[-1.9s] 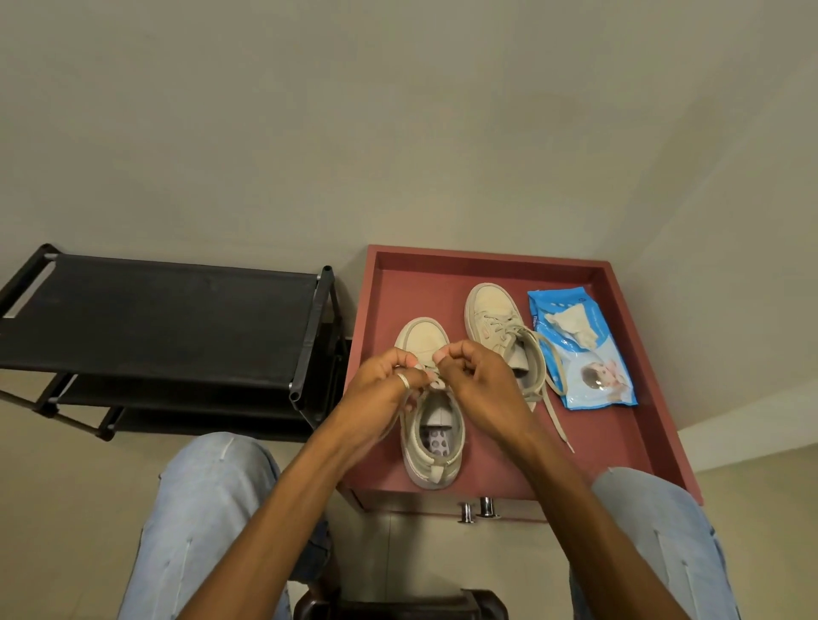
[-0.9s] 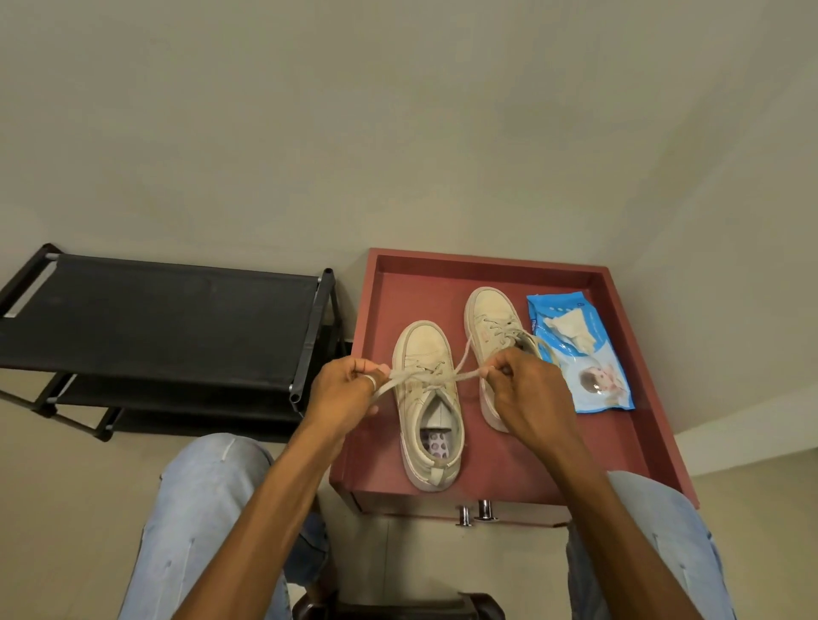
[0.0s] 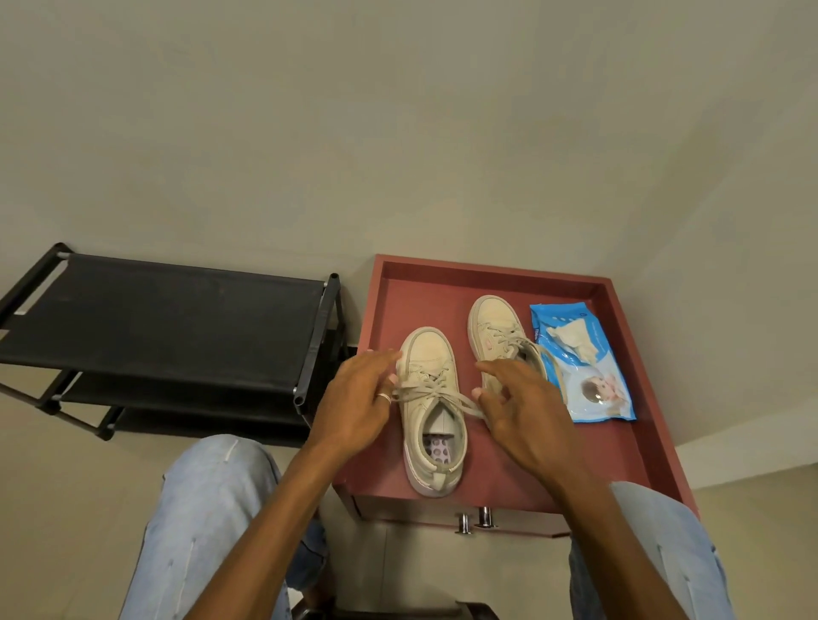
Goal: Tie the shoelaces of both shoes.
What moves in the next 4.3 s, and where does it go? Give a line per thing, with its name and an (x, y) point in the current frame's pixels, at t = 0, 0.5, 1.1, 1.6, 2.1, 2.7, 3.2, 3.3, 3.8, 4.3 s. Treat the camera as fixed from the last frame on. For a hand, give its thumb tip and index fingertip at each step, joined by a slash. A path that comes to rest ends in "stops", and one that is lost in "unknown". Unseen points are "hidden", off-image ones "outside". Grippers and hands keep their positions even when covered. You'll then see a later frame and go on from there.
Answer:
cream lace-up sneaker: (431, 410) (432, 411) (432, 411) (431, 404) (413, 370) (409, 355) stops
cream lace-up sneaker: (504, 349) (504, 349) (504, 349) (504, 349) (504, 349) (514, 353) (528, 407) (523, 434) (506, 470) (501, 456)
left hand: (390, 376)/(400, 349) (416, 397)/(433, 375) (405, 399)/(416, 398) (446, 456)/(435, 407) (422, 417)/(411, 369) (417, 386)/(400, 345) (463, 441)/(461, 414) (466, 446)/(464, 420) (471, 418)/(463, 396) (465, 405)/(469, 397)
right hand: (476, 389)/(476, 363) (459, 402)/(440, 391) (486, 418)/(476, 417) (440, 437)/(453, 396) (425, 395)/(429, 363) (491, 366)/(494, 375) (518, 449)/(509, 430) (505, 474)/(495, 458) (530, 433)/(526, 435) (513, 426)/(501, 411)

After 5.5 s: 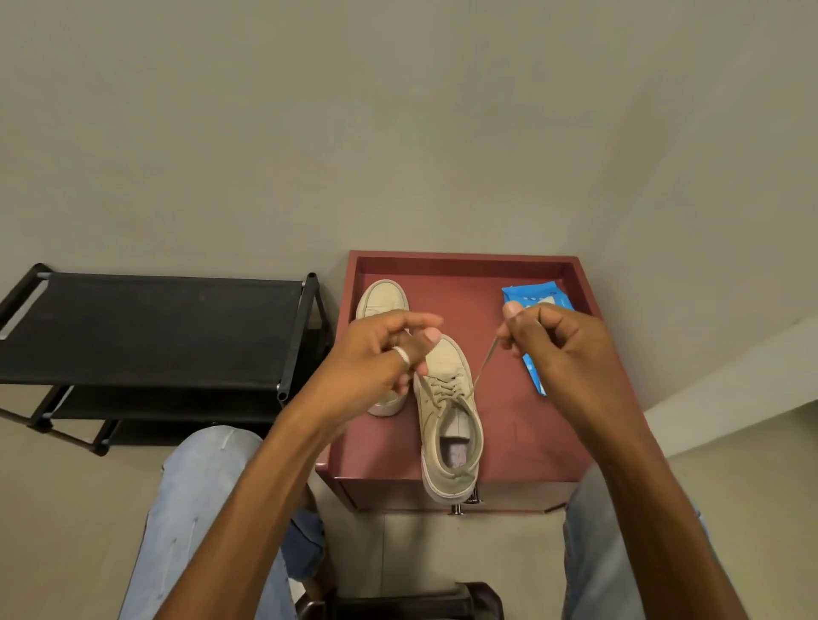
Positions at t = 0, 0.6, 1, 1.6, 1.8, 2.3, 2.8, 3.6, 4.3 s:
left hand: (436, 335)/(443, 321) (465, 302)/(480, 332) (409, 294)/(438, 317) (400, 374)/(386, 396) (405, 404)/(382, 435) (450, 343)/(466, 391) (437, 367)/(432, 387) (377, 396)/(374, 411) (415, 399)/(408, 366)
right hand: (513, 303)/(501, 342) (455, 367)/(459, 371) (492, 343)/(480, 359) (539, 317)/(510, 328) (539, 314)/(507, 334) (493, 330)/(462, 338) (449, 394)/(448, 370) (558, 383)/(543, 385) (537, 405)/(521, 368)

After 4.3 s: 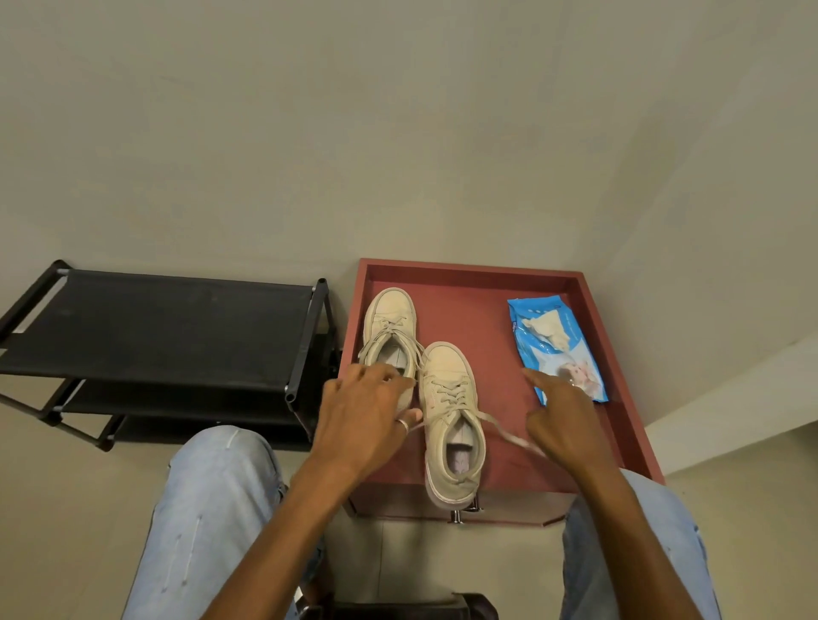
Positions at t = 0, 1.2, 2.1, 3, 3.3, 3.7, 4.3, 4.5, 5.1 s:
left hand: (421, 403)/(415, 372) (457, 388)/(469, 383) (460, 389)/(467, 379) (465, 401)/(464, 392) (465, 395)/(456, 384) (461, 409)/(458, 403) (463, 414)/(464, 411) (459, 400)/(454, 397) (454, 392)/(450, 390)
right hand: (539, 414)/(524, 378) (476, 386)/(464, 384) (471, 390)/(464, 372) (467, 399)/(459, 397) (467, 391)/(459, 397) (469, 379)/(457, 394) (475, 377)/(462, 389) (477, 374)/(467, 379) (451, 410)/(469, 406)

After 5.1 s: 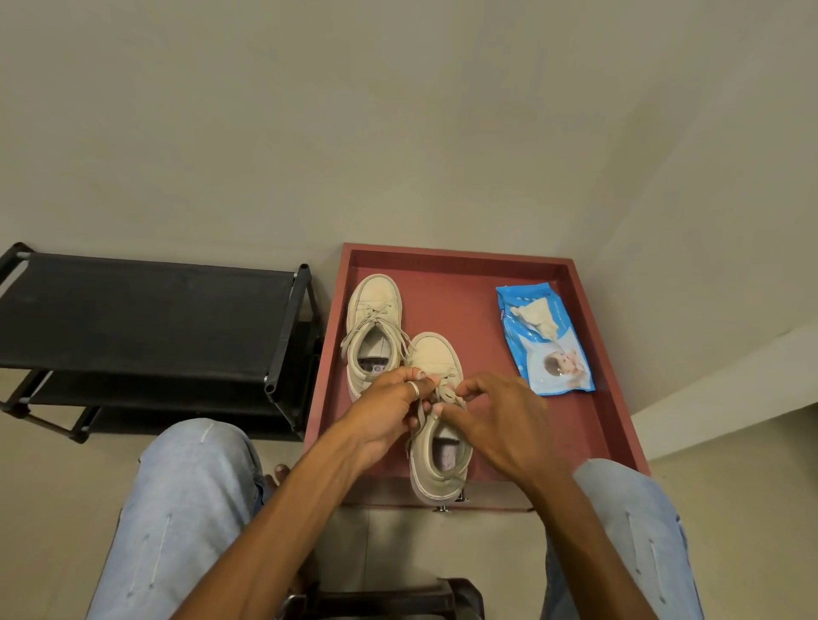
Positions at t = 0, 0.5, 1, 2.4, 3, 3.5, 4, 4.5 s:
left hand: (440, 383)/(436, 381) (442, 379)/(437, 379) (419, 371)/(416, 387) (387, 410)/(398, 414) (391, 409)/(403, 405) (389, 399)/(388, 395) (419, 404)/(435, 382) (402, 394)/(402, 365)
right hand: (436, 402)/(455, 398) (441, 401)/(456, 396) (477, 383)/(487, 396) (494, 401)/(503, 414) (502, 398)/(510, 424) (496, 383)/(496, 386) (464, 407)/(448, 392) (469, 401)/(469, 398)

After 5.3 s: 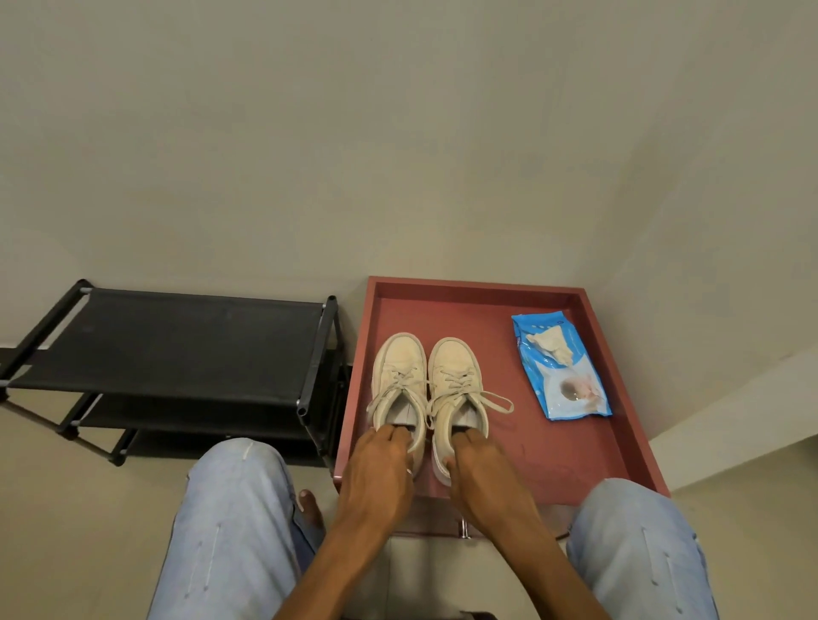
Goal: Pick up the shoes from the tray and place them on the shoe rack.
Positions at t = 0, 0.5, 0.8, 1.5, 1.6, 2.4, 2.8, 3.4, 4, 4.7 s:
cream lace-up sneaker: (399, 399) (400, 396) (402, 403) (359, 429) (348, 434) (252, 452) (158, 491) (79, 496) (154, 441) (205, 421)
cream lace-up sneaker: (458, 401) (457, 399) (460, 402) (446, 419) (437, 421) (343, 425) (254, 450) (171, 471) (206, 433) (231, 423)
left hand: (406, 452)/(414, 435) (410, 456)/(422, 440) (411, 462)/(424, 450) (377, 557)/(395, 536) (370, 561)/(384, 540) (287, 552)/(295, 534) (190, 580)/(208, 558) (80, 575)/(99, 554) (149, 485)/(161, 479) (212, 413)/(211, 415)
right hand: (455, 458)/(450, 445) (460, 465)/(450, 443) (454, 467)/(449, 455) (435, 527)/(433, 523) (429, 525)/(424, 521) (334, 517)/(332, 520) (237, 539)/(231, 530) (108, 558)/(127, 533) (184, 468)/(196, 454) (230, 417)/(236, 408)

